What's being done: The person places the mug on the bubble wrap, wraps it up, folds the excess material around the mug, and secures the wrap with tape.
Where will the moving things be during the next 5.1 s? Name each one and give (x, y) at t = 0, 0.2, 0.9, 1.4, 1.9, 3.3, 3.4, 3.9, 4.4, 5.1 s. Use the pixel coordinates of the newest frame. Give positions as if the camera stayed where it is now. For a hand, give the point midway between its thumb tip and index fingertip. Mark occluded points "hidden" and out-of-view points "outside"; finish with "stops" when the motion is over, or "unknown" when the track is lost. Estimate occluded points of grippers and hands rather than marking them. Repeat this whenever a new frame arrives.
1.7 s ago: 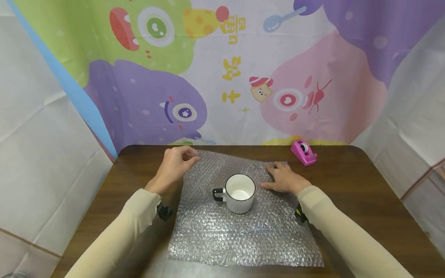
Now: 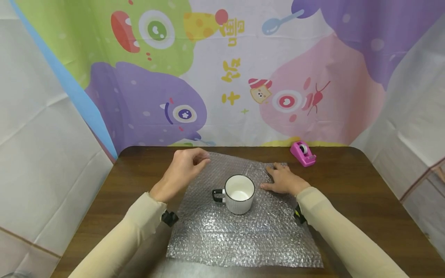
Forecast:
left hand: (208, 158) (210, 159) (217, 161) (222, 166) (227, 169) (245, 190) (243, 190) (230, 190) (231, 190) (224, 190)

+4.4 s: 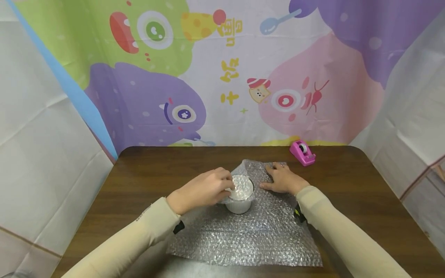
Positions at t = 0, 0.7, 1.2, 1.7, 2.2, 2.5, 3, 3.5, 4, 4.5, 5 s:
right hand: (259, 173) (259, 173) (259, 173) (259, 173) (259, 173) (260, 174) (264, 183) (271, 193) (277, 212) (282, 217) (285, 225)

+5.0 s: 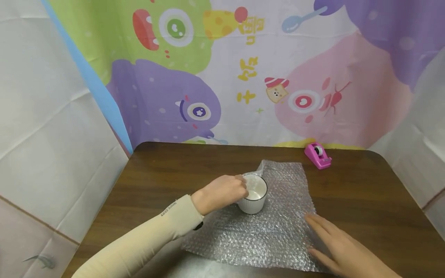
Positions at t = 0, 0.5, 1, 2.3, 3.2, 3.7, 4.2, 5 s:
right hand: (299, 229) (296, 248) (300, 256) (308, 248) (316, 238) (310, 236) (313, 232) (309, 225)

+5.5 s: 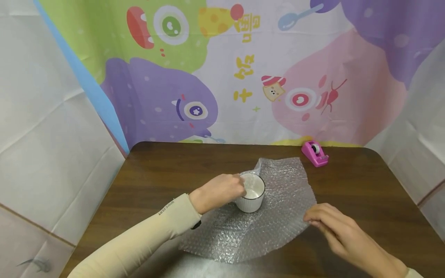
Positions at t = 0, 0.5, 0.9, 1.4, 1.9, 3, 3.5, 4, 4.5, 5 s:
clear bubble wrap sheet: (255, 215) (255, 215) (254, 215) (253, 214) (252, 214) (249, 214) (248, 214) stops
right hand: (303, 218) (301, 214) (298, 212) (292, 206) (290, 202) (280, 192) (279, 189) (274, 185) (271, 181) (269, 180)

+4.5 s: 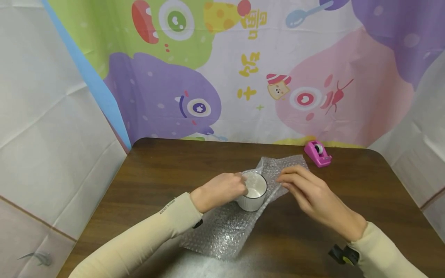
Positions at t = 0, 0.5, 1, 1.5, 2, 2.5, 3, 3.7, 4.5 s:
right hand: (275, 181) (273, 179) (270, 175) (268, 176) (265, 177) (262, 178) (258, 180) (255, 182) (257, 188)

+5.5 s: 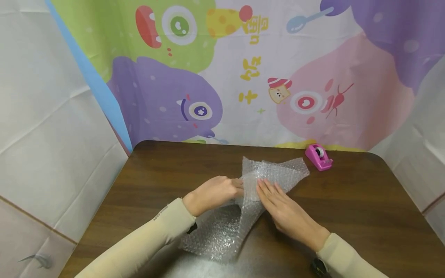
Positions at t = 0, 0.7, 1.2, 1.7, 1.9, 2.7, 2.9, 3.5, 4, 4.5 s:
left hand: (236, 192) (235, 192) (237, 192) (238, 187) (236, 187) (232, 189) (233, 189) (233, 190) (235, 191) (222, 197)

